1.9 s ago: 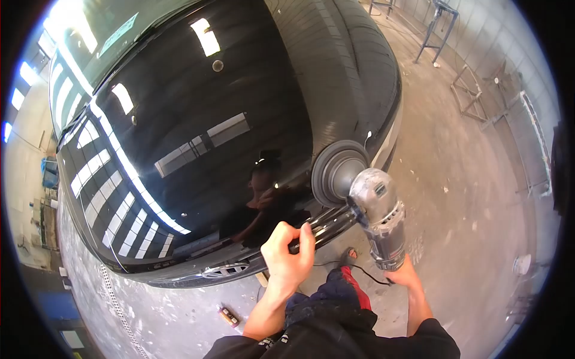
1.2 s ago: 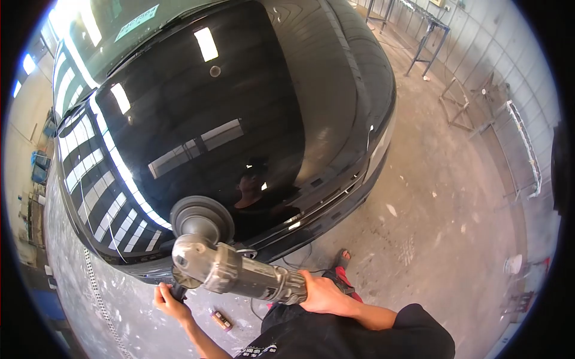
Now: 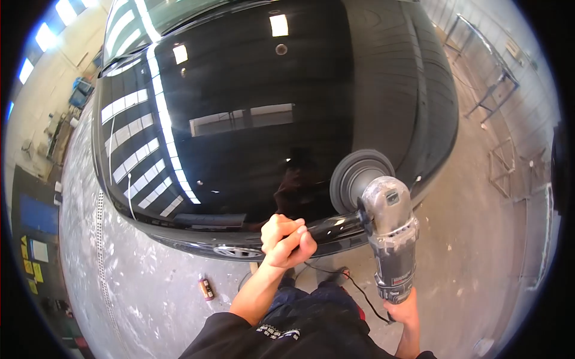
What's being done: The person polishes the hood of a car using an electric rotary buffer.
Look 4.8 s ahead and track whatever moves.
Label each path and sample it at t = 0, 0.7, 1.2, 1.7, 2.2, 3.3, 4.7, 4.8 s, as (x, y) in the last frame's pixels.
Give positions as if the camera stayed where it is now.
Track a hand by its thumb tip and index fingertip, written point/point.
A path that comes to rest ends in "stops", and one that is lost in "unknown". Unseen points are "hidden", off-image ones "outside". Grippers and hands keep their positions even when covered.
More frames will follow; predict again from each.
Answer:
grey electric rotary buffer: (388, 224) (197, 232) (333, 197) (422, 206) (312, 244) (402, 224) (431, 227) (414, 236)
left hand: (306, 228)/(304, 231) (133, 240)/(140, 246) (219, 159)/(219, 176) (368, 155)/(361, 167) (219, 235)/(221, 234) (353, 214)/(346, 219) (419, 220)/(416, 232) (406, 239)/(406, 247)
right hand: (385, 299)/(385, 291) (264, 304)/(282, 279) (350, 298)/(367, 279) (391, 295)/(401, 271) (338, 311)/(352, 296) (397, 294)/(404, 275) (400, 285)/(400, 273) (379, 289)/(380, 279)

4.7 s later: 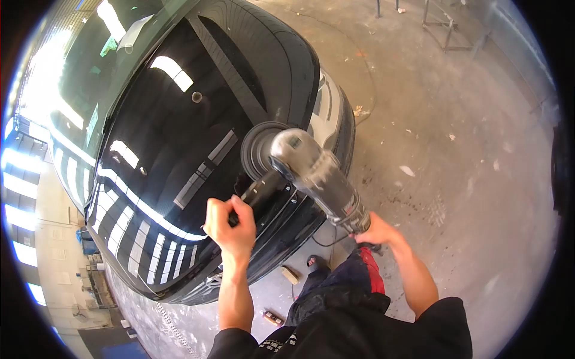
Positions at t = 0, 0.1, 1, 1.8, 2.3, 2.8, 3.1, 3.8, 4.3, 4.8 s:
grey electric rotary buffer: (313, 174) (314, 192) (255, 253) (287, 211) (223, 274) (236, 262) (276, 225) (243, 270) (267, 256) (307, 222)
left hand: (235, 197)/(234, 210) (245, 217)/(243, 226) (195, 282)/(202, 285) (203, 240)/(206, 251) (176, 296)/(183, 297) (178, 285)/(185, 287) (200, 251)/(202, 257) (191, 293)/(197, 293) (206, 282)/(211, 282) (238, 250)/(237, 256)
right hand: (356, 240)/(349, 227) (347, 252)/(342, 241) (320, 284)/(321, 260) (345, 268)/(343, 246) (278, 301)/(282, 280) (298, 295)/(303, 271) (331, 278)/(333, 251) (298, 293)/(300, 274) (315, 284)/(317, 261) (330, 267)/(329, 249)

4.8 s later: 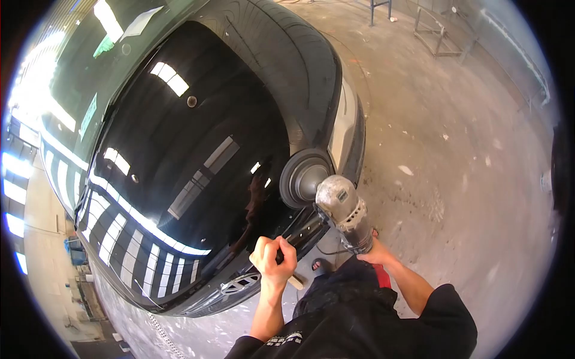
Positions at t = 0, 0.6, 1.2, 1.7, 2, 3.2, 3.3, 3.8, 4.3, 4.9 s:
grey electric rotary buffer: (341, 208) (266, 287) (330, 199) (296, 200) (235, 278) (290, 154) (272, 166) (168, 272) (191, 227) (262, 127)
left hand: (280, 239)/(281, 245) (220, 317)/(226, 314) (249, 240)/(252, 244) (211, 251)/(207, 252) (193, 318)/(195, 319) (203, 166)/(201, 175) (187, 188)/(185, 198) (148, 309)/(154, 309) (136, 258)/(143, 263) (185, 140)/(168, 134)
right hand: (358, 257)/(355, 240) (319, 291)/(314, 272) (374, 254)/(372, 242) (374, 260)/(369, 252) (301, 300)/(308, 271) (366, 242)/(366, 236) (356, 248)/(357, 244) (231, 307)/(234, 274) (266, 283)/(272, 252) (332, 202)/(329, 200)

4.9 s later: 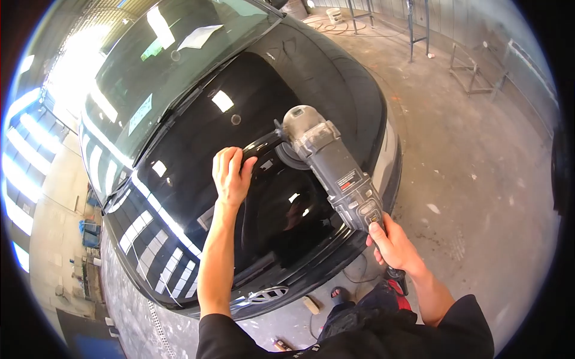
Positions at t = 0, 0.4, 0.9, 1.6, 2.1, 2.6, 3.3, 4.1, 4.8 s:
grey electric rotary buffer: (325, 158) (226, 211) (198, 216) (279, 130) (325, 132) (235, 188) (188, 196) (305, 89) (230, 126)
left hand: (255, 158)/(243, 150) (184, 229)/(177, 223) (167, 208)/(164, 213) (237, 115)/(224, 119) (277, 108)/(268, 105) (195, 175)/(187, 177) (158, 199)/(153, 205) (258, 82)/(249, 82) (190, 132)/(186, 133)
right hand: (373, 222)/(369, 223) (277, 259)/(290, 239) (236, 254)/(256, 237) (320, 172)/(328, 175) (358, 186)/(357, 195) (271, 239)/(291, 229) (220, 217)/(244, 212) (350, 117)/(353, 139) (266, 151)/(284, 162)

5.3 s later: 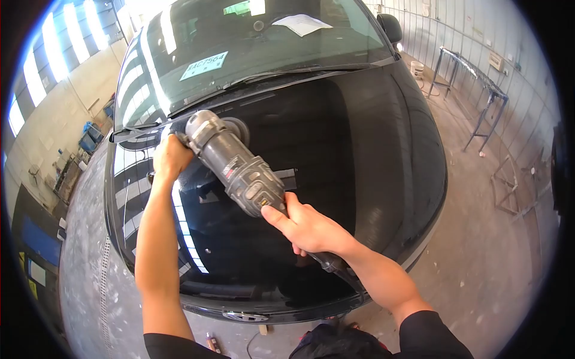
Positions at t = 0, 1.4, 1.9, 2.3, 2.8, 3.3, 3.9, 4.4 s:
grey electric rotary buffer: (229, 160) (414, 102) (396, 117) (317, 141) (254, 176) (375, 125) (416, 141) (313, 173)
left hand: (192, 144)/(181, 149) (367, 79)/(359, 77) (344, 94)/(334, 92) (256, 124)/(246, 126) (198, 170)/(186, 176) (319, 101)/(306, 102) (365, 113)/(357, 109) (248, 155)/(240, 155)
right hand: (265, 207)/(285, 209) (453, 131)/(440, 148) (437, 155)/(427, 170) (373, 178)/(367, 188) (320, 206)/(322, 208) (426, 159)/(412, 175) (450, 189)/(437, 199) (370, 222)/(364, 221)

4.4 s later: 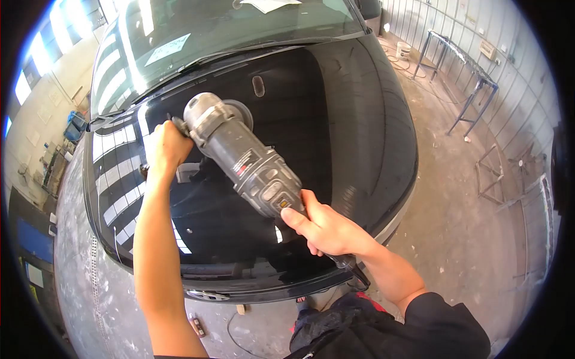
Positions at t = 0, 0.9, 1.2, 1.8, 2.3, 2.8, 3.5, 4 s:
grey electric rotary buffer: (239, 153) (155, 218) (228, 208) (373, 215) (225, 248) (140, 270) (357, 283) (245, 291)
left hand: (184, 137)/(178, 137) (125, 204)/(119, 208) (177, 179)/(172, 177) (325, 165)/(319, 158) (180, 204)/(176, 197) (120, 245)/(113, 245) (323, 245)/(319, 228) (154, 280)/(161, 274)
right hand: (284, 208)/(297, 206) (185, 268)/(208, 252) (272, 278)/(286, 259) (385, 286)/(374, 282) (243, 323)/(262, 305) (164, 323)/(185, 302) (335, 337)/(350, 322) (270, 351)/(283, 339)

